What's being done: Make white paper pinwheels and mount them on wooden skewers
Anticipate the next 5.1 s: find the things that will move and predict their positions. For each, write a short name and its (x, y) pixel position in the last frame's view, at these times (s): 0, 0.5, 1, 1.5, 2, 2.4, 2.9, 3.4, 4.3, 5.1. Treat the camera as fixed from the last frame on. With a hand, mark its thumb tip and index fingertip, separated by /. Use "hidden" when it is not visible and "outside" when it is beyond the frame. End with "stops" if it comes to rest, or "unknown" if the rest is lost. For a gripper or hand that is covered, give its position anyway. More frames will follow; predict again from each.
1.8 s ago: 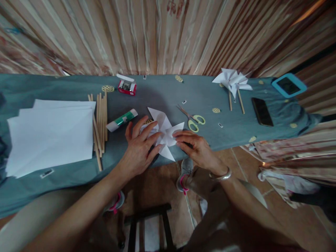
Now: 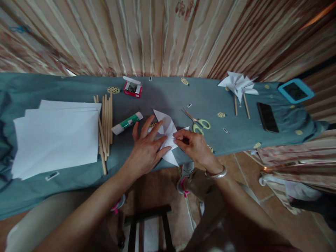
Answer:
white paper pinwheel: (167, 137) (168, 137) (169, 135) (168, 134) (163, 135) (161, 136) (162, 136) (159, 136) (156, 133) (158, 133)
left hand: (170, 148)/(167, 142) (170, 148)/(167, 141) (172, 147)/(168, 142) (170, 145)/(168, 142) (159, 136)/(159, 129) (153, 138)/(156, 131) (152, 154)/(158, 154) (156, 160)/(162, 162) (166, 178)/(173, 181) (173, 182)/(181, 187)
right hand: (176, 140)/(173, 138) (176, 140)/(173, 138) (175, 143)/(170, 139) (172, 145)/(165, 142) (171, 145)/(165, 139) (169, 146)/(164, 140) (167, 145)/(163, 143) (167, 145)/(162, 141) (167, 145)/(161, 138) (162, 142)/(161, 140)

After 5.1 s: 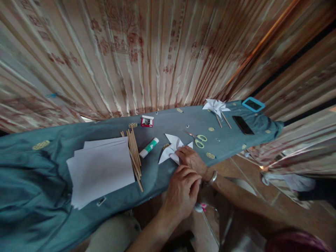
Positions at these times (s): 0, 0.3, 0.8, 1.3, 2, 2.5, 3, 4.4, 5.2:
left hand: (199, 178)/(205, 181) (196, 176)/(201, 179) (184, 165)/(188, 167) (148, 154)/(152, 151) (151, 149)/(154, 144) (152, 149)/(155, 144) (153, 149)/(156, 143) (165, 141)/(163, 140) (180, 145)/(177, 144)
right hand: (177, 156)/(175, 155) (180, 156)/(175, 154) (188, 143)/(185, 144) (184, 143)/(182, 145) (158, 134)/(154, 134) (147, 122)/(146, 122) (146, 120)/(145, 123) (166, 139)/(165, 143) (180, 146)/(179, 144)

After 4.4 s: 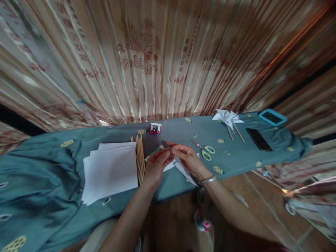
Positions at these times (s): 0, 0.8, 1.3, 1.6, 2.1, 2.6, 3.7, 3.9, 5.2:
white paper pinwheel: (177, 163) (177, 163) (177, 163) (177, 163) (182, 162) (183, 155) (184, 147) stops
left hand: (171, 151)/(169, 150) (186, 156)/(183, 155) (188, 159)/(184, 156) (185, 177)/(181, 174) (179, 170)/(181, 167) (184, 161)/(183, 159) (188, 151)/(186, 150) (187, 151)/(186, 151) (187, 157)/(187, 155)
right hand: (173, 150)/(172, 153) (186, 157)/(185, 156) (190, 153)/(187, 152) (193, 151)/(192, 152) (187, 158)/(187, 158) (195, 151)/(193, 150) (192, 161)/(188, 160) (192, 159)/(187, 159) (190, 156)/(188, 156)

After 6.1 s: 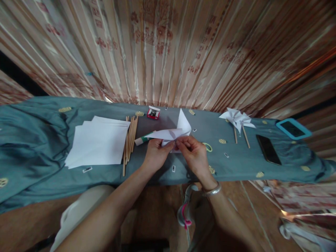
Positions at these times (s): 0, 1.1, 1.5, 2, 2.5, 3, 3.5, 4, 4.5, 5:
white paper pinwheel: (174, 136) (174, 136) (175, 138) (179, 146) (180, 147) (179, 148) (177, 148) (183, 146) stops
small metal thumbtack: hidden (176, 142) (174, 140) (179, 146) (180, 148) (179, 148) (177, 149) hidden hidden hidden
wooden skewer: hidden hidden hidden hidden hidden hidden hidden hidden (132, 134) (133, 118)
left hand: (175, 143)/(175, 145) (175, 142)/(175, 143) (175, 141)/(172, 137) (180, 147)/(177, 145) (182, 149)/(178, 147) (180, 152)/(177, 149) (179, 151)/(177, 151) (136, 122)/(136, 120) (137, 121)/(138, 117) (138, 103)/(138, 102)
right hand: (177, 142)/(176, 145) (177, 142)/(177, 145) (194, 138)/(197, 130) (182, 154)/(181, 148) (181, 152)/(180, 148) (179, 153)/(180, 148) (177, 152)/(177, 148) (185, 148)/(183, 143) (183, 150)/(180, 145) (186, 150)/(183, 144)

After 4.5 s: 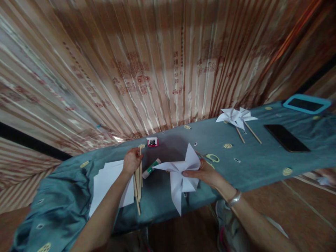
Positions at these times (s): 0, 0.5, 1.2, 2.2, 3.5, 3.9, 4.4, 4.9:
white paper pinwheel: (181, 172) (182, 172) (164, 222) (174, 213) (173, 213) (173, 212) (174, 212) (174, 203)
wooden skewer: (140, 168) (135, 157) (164, 188) (180, 192) (178, 194) (178, 193) (178, 194) (177, 189)
left hand: (142, 155)/(142, 151) (135, 144)/(136, 142) (169, 172)/(173, 178) (179, 195)/(183, 195) (176, 198)/(180, 194) (176, 199)/(179, 195) (175, 201)/(178, 194) (174, 197)/(176, 191)
right hand: (183, 176)/(181, 169) (185, 175)/(183, 169) (174, 214)/(174, 217) (187, 210)/(178, 199) (183, 208)/(178, 201) (182, 209)/(176, 201) (183, 209)/(177, 199) (182, 194)/(179, 194)

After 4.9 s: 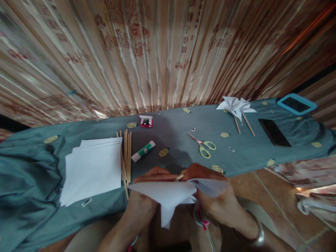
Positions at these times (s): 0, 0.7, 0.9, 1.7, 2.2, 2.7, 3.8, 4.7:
white paper pinwheel: (176, 194) (172, 168) (171, 167) (172, 166) (172, 166) (170, 166) (173, 163) (172, 164)
left hand: (175, 186)/(178, 180) (173, 172)/(174, 172) (172, 172)/(173, 171) (173, 170)/(172, 170) (172, 170)/(172, 171) (172, 170)/(171, 173) (173, 172)/(175, 179) (173, 174)/(174, 182)
right hand: (187, 184)/(182, 184) (173, 169)/(174, 168) (173, 169)/(174, 165) (173, 168)/(174, 168) (172, 167)/(174, 170) (172, 167)/(174, 169) (174, 165)/(174, 164) (174, 164)/(175, 166)

